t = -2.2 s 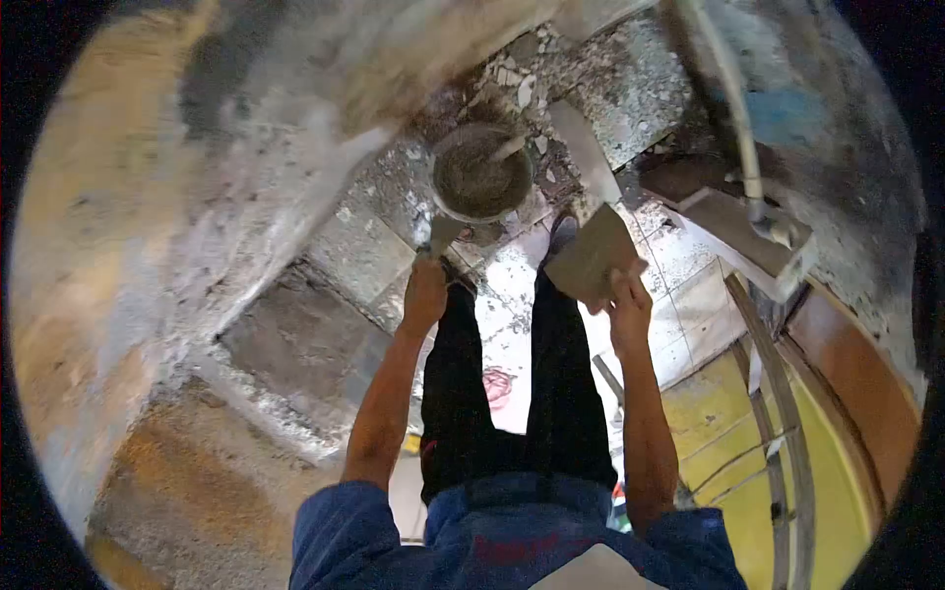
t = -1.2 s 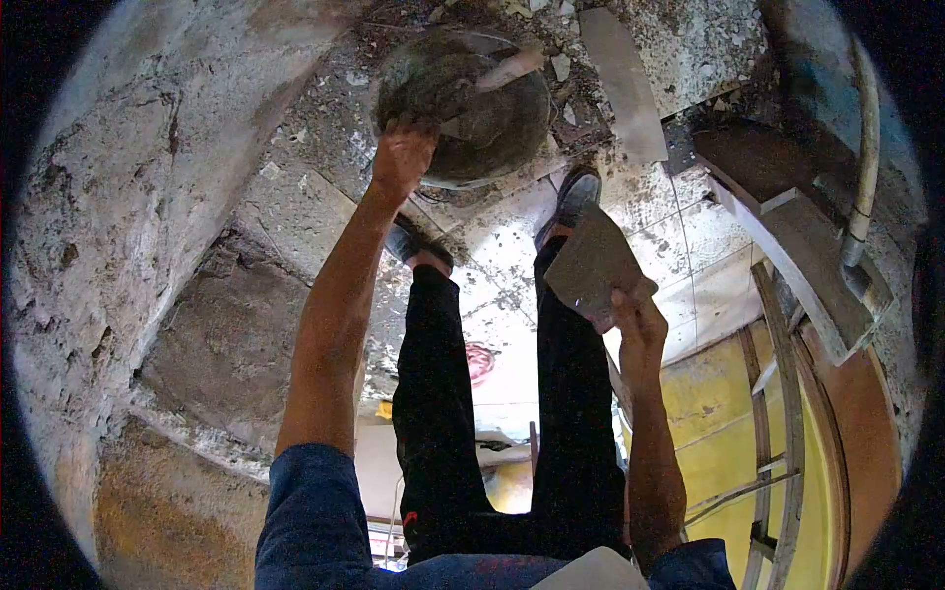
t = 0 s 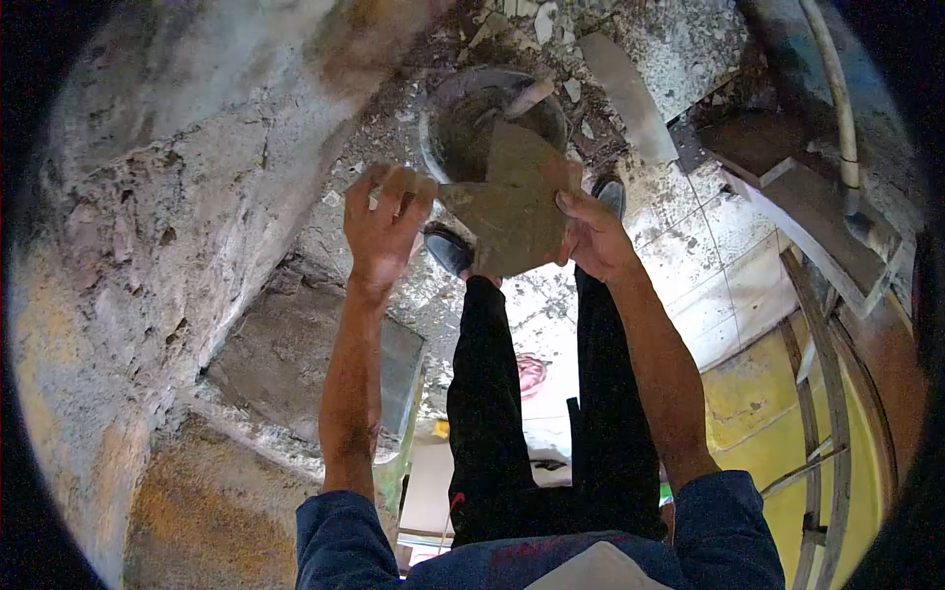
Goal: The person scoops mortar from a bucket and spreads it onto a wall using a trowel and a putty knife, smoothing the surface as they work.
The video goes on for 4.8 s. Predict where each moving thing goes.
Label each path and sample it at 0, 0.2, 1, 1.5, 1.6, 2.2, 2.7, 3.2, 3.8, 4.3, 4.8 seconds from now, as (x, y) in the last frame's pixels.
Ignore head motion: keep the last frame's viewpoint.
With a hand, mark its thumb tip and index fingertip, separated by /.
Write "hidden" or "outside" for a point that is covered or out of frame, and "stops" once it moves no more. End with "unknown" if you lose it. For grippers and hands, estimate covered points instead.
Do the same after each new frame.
flat white and pink plastering trowel: (527, 199) (547, 199) hidden hidden hidden hidden hidden hidden hidden hidden hidden
metal putty knife: (453, 195) (462, 189) (181, 492) (197, 501) (198, 489) (188, 485) (224, 505) (241, 501) (239, 508) stops
left hand: (414, 202)/(432, 182) (400, 193)/(420, 167) (240, 532)/(212, 498) (243, 538)/(224, 498) (242, 525)/(224, 487) (229, 519)/(213, 486) (262, 535)/(247, 505) (274, 533)/(263, 501) (279, 544)/(267, 508) stops
right hand: (568, 192)/(539, 186) (595, 200)/(563, 186) unknown

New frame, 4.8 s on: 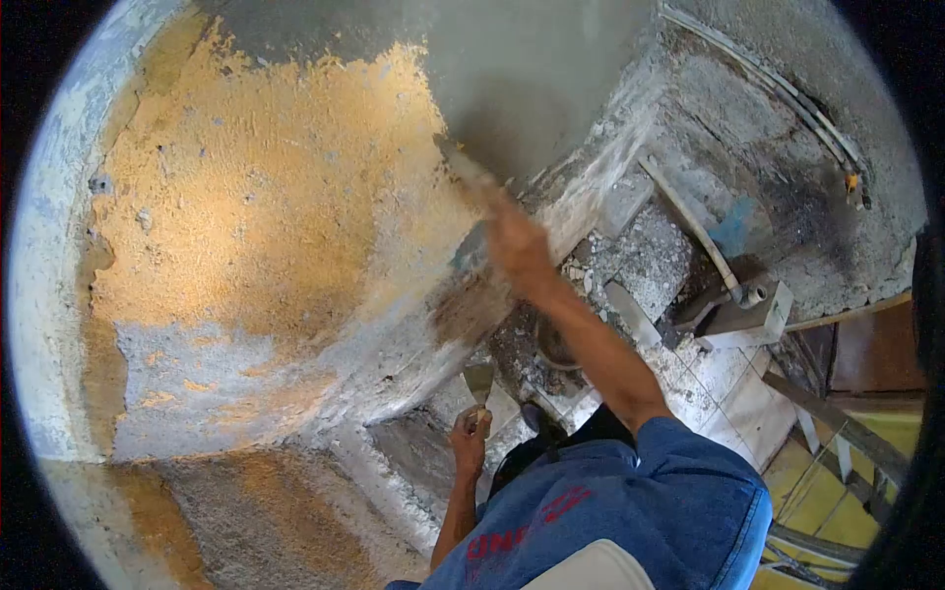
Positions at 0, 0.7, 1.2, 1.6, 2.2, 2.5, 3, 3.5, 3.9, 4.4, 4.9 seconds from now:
flat white and pink plastering trowel: (467, 171) (505, 168) (517, 131) (545, 130) (501, 96) (494, 91) (514, 200) (500, 124) outside (589, 196) (561, 31)
metal putty knife: (478, 394) (521, 391) (513, 381) (482, 402) (484, 393) (493, 389) (518, 386) (535, 366) (535, 385) (530, 424) (542, 441)
left hand: (488, 418)/(481, 411) (532, 412)/(524, 410) (523, 403)/(515, 398) (491, 424)/(484, 418) (494, 416)/(487, 409) (504, 412)/(496, 406) (534, 410)/(524, 406) (552, 392)/(542, 392) (551, 403)/(543, 403) (558, 431)/(544, 432) (574, 443)/(566, 445)
right hand: (492, 212)/(488, 176) (517, 193)/(505, 173) (505, 171)/(514, 145) (536, 164)/(548, 142) (481, 143)/(489, 111) (503, 141)/(502, 100) (533, 218)/(522, 192) (512, 157)/(501, 125) outside (592, 196)/(584, 186) (561, 63)/(557, 23)

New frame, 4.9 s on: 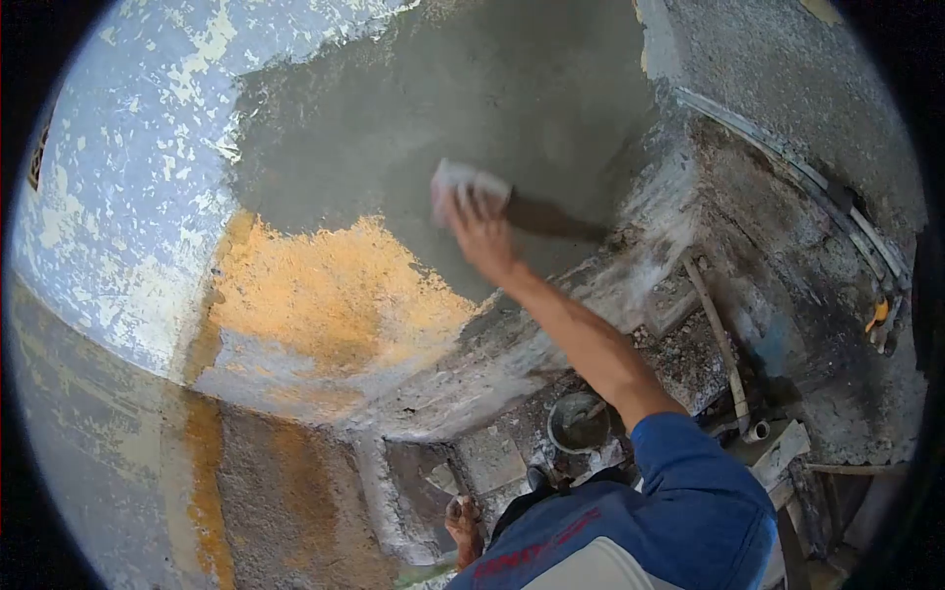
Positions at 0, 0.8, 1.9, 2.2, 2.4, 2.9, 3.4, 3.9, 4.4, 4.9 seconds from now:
flat white and pink plastering trowel: (468, 193) (486, 162) (447, 229) (491, 357) (503, 364) (544, 318) (548, 304) (525, 345) (529, 401) (534, 398)
metal putty knife: (447, 487) (456, 473) (449, 465) (437, 450) (421, 413) (478, 393) (503, 397) (505, 401) (492, 397) (499, 388)
left hand: (468, 499)/(467, 499) (479, 483)/(474, 479) (469, 476)/(466, 473) (452, 469)/(438, 461) (432, 434)/(422, 428) (474, 423)/(482, 417) (488, 429)/(495, 418) (488, 436)/(496, 426) (479, 436)/(487, 428) (475, 420)/(472, 395)
right hand: (473, 220)/(456, 192) (509, 182)/(491, 162) (456, 258)/(441, 235) (499, 352)/(497, 345) (523, 353)/(520, 356) (565, 332)/(556, 327) (578, 324)/(569, 308) (552, 366)/(544, 352) (539, 415)/(537, 402) (562, 388)/(547, 387)

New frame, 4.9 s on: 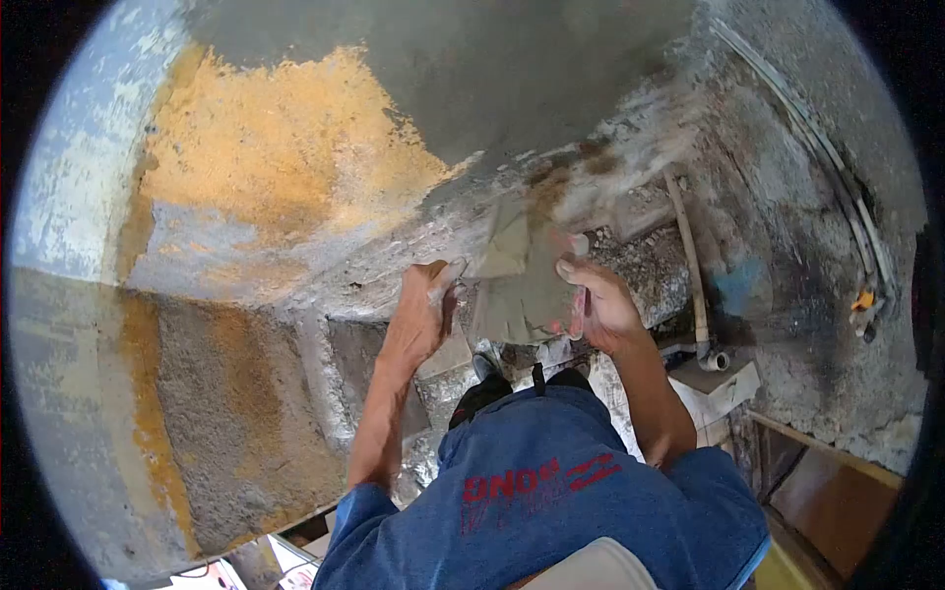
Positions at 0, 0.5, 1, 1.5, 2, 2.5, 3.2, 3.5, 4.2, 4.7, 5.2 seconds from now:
flat white and pink plastering trowel: (532, 273) (557, 290) (608, 156) (581, 24) (528, 8) (477, 16) (513, 23) outside (415, 25) (426, 24) outside
metal putty knife: (492, 255) (504, 272) (443, 263) (404, 277) (384, 269) (373, 262) (379, 261) (387, 274) stops
left hand: (456, 294)/(461, 261) (438, 295)/(472, 269) (430, 302)/(428, 283) (396, 301)/(395, 289) (373, 288)/(377, 279) (361, 280)/(368, 272) (369, 280)/(371, 270) (377, 298)/(378, 288) (382, 295)/(383, 287) (382, 300)/(382, 295) (376, 297)/(377, 292)
right hand: (569, 265)/(546, 262) (595, 280)/(570, 274) (651, 161)/(636, 152) (586, 24)/(585, 37) (522, 0)/(533, 10) (465, 19)/(487, 23) (509, 27)/(519, 39) outside (416, 30)/(430, 23) (438, 60)/(441, 42) (477, 44)/(471, 20)

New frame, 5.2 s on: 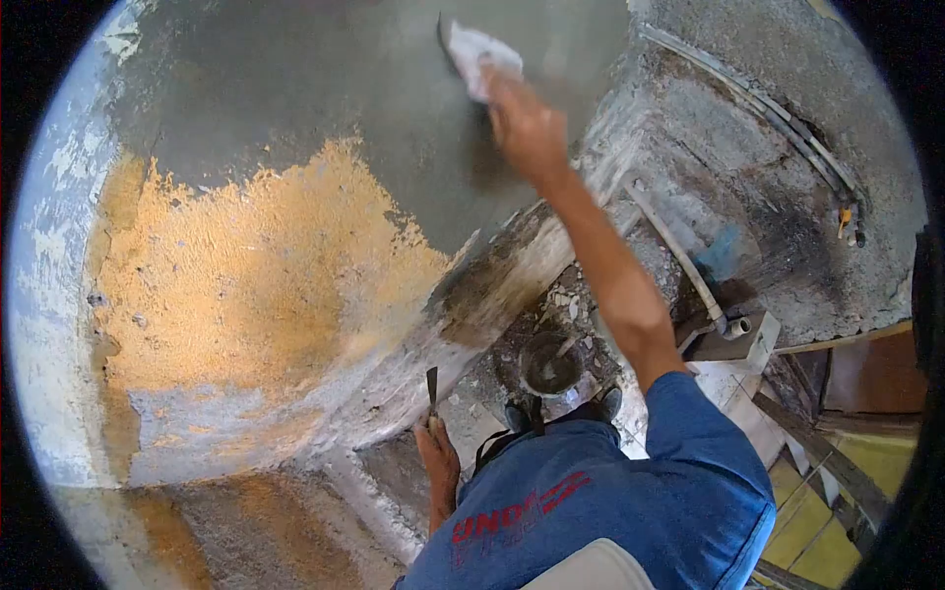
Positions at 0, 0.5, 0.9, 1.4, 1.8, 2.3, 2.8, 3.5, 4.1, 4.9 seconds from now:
flat white and pink plastering trowel: (481, 59) (475, 151) (367, 183) (393, 219) (431, 123) (460, 249) (440, 237) (404, 217) (490, 148) (441, 141)
metal putty knife: (433, 394) (422, 395) (395, 405) (404, 382) (413, 389) (426, 407) (424, 406) (402, 408) (409, 410) (418, 400)
left hand: (436, 421)/(430, 415) (425, 423)/(417, 413) (396, 430)/(391, 419) (400, 410)/(397, 398) (410, 414)/(404, 403) (426, 434)/(418, 425) (426, 433)/(418, 423) (403, 432)/(397, 422) (407, 435)/(403, 423) (417, 429)/(412, 417)
right hand: (494, 113)/(485, 85) (480, 186)/(483, 181) (364, 230)/(370, 195) (411, 244)/(417, 213) (466, 141)/(437, 110) (469, 265)/(461, 238) (455, 251)/(444, 225) (411, 271)/(423, 224) (477, 175)/(490, 162) (447, 199)/(459, 162)

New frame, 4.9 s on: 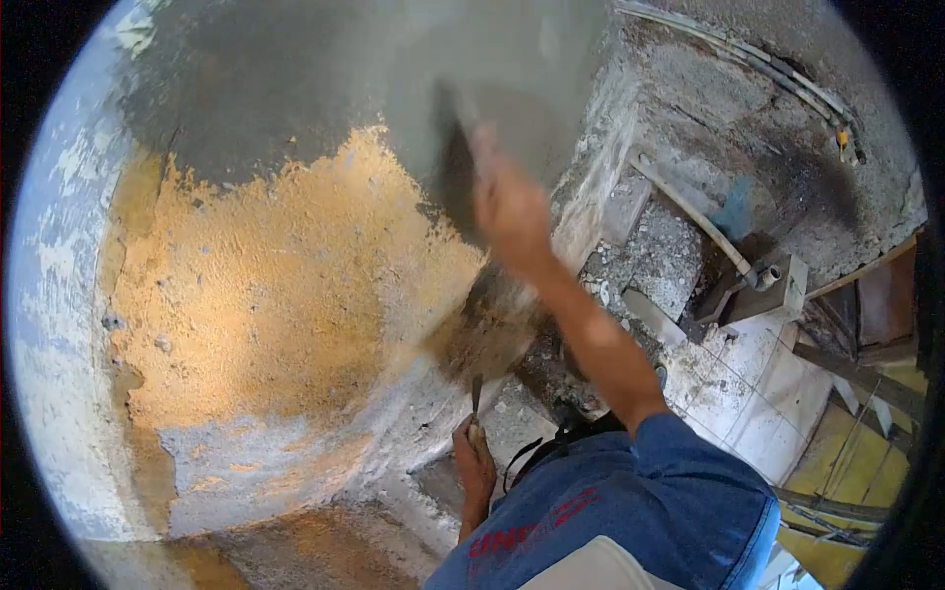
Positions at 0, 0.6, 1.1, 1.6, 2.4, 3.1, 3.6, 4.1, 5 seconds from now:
flat white and pink plastering trowel: (467, 118) (532, 28) (535, 91) (547, 277) (594, 173) (609, 218) (517, 94) (535, 7) outside
metal putty knife: (475, 401) (468, 413) (519, 394) (551, 418) (573, 449) (573, 433) (567, 419) (559, 449) (540, 453)
left hand: (479, 432)/(471, 420) (477, 442)/(470, 430) (537, 421)/(533, 421) (578, 435)/(562, 434) (604, 455)/(586, 458) (600, 444)/(585, 444) (597, 434)/(579, 435) (592, 459)/(574, 462) (570, 468)/(553, 467)
right hand: (482, 174)/(488, 136) (539, 73)/(536, 38) (552, 127)/(542, 92) (577, 289)/(551, 275) (599, 185)/(581, 167) (626, 227)/(612, 209) (531, 129)/(517, 97) (549, 63)/(540, 29) (617, 10)/(616, 16)

